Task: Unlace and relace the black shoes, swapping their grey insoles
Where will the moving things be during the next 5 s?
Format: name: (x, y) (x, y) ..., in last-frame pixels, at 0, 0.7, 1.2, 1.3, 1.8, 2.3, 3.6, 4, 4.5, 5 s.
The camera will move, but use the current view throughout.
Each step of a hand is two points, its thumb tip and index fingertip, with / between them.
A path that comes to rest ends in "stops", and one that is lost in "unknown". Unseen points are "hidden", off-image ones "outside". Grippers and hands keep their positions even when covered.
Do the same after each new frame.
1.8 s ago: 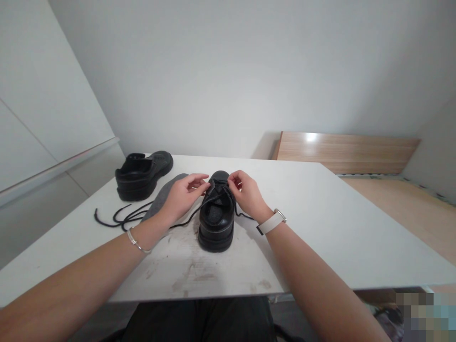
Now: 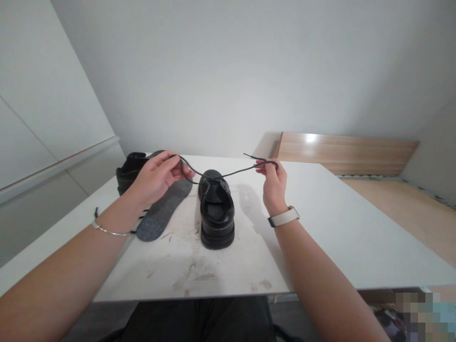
black shoelace: (215, 179) (216, 185) (216, 183) (217, 178) (216, 166) (215, 176) (153, 225) (118, 228) stops
left hand: (182, 157)/(181, 162) (207, 179)/(208, 179) (209, 178)/(206, 180) (210, 176)/(209, 179) (200, 162)/(198, 167) (192, 177)/(190, 180) (159, 205)/(153, 212) (170, 194)/(171, 193) (212, 185)/(220, 189) (208, 181)/(218, 185)
right hand: (266, 163)/(260, 165) (227, 183)/(223, 182) (225, 179)/(224, 180) (224, 176)/(223, 177) (226, 166)/(228, 167) (240, 181)/(240, 186) (220, 194)/(212, 199) (216, 200)/(213, 206) unknown

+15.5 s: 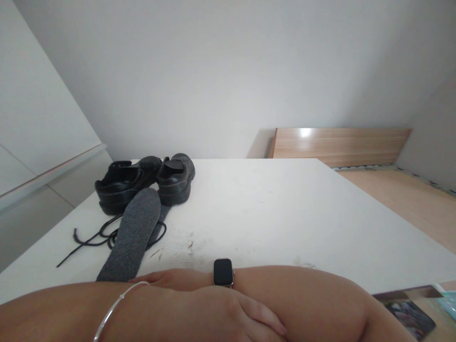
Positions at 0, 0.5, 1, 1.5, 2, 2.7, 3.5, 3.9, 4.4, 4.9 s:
black leather shoe: (176, 180) (176, 180) (176, 180) (179, 180) (219, 193) (219, 202) (218, 192) (218, 192) (218, 192) (230, 218)
grey felt insole: (133, 238) (133, 238) (133, 238) (133, 238) (133, 250) (142, 240) (225, 233) (219, 236) (226, 223) (262, 223)

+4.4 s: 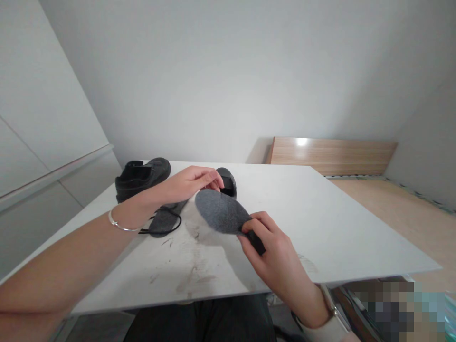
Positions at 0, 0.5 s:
black leather shoe: (226, 188) (233, 212)
grey felt insole: (229, 217) (260, 216)
left hand: (221, 175)/(220, 192) (246, 236)/(243, 234)
right hand: (243, 237)/(242, 238) (260, 228)/(258, 229)

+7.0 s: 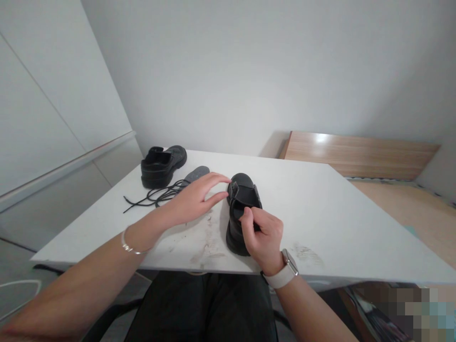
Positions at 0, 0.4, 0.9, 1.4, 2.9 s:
black shoelace: (164, 194) (182, 193) (177, 193) (215, 184) (207, 183)
left hand: (227, 194)/(232, 183) (182, 202)/(184, 196) (178, 185)/(177, 187) (231, 180)/(230, 181) (205, 176)/(199, 185)
right hand: (245, 209)/(245, 230) (240, 212)/(248, 237) (238, 214)/(246, 236) (229, 185)/(221, 187) (274, 215)/(275, 195)

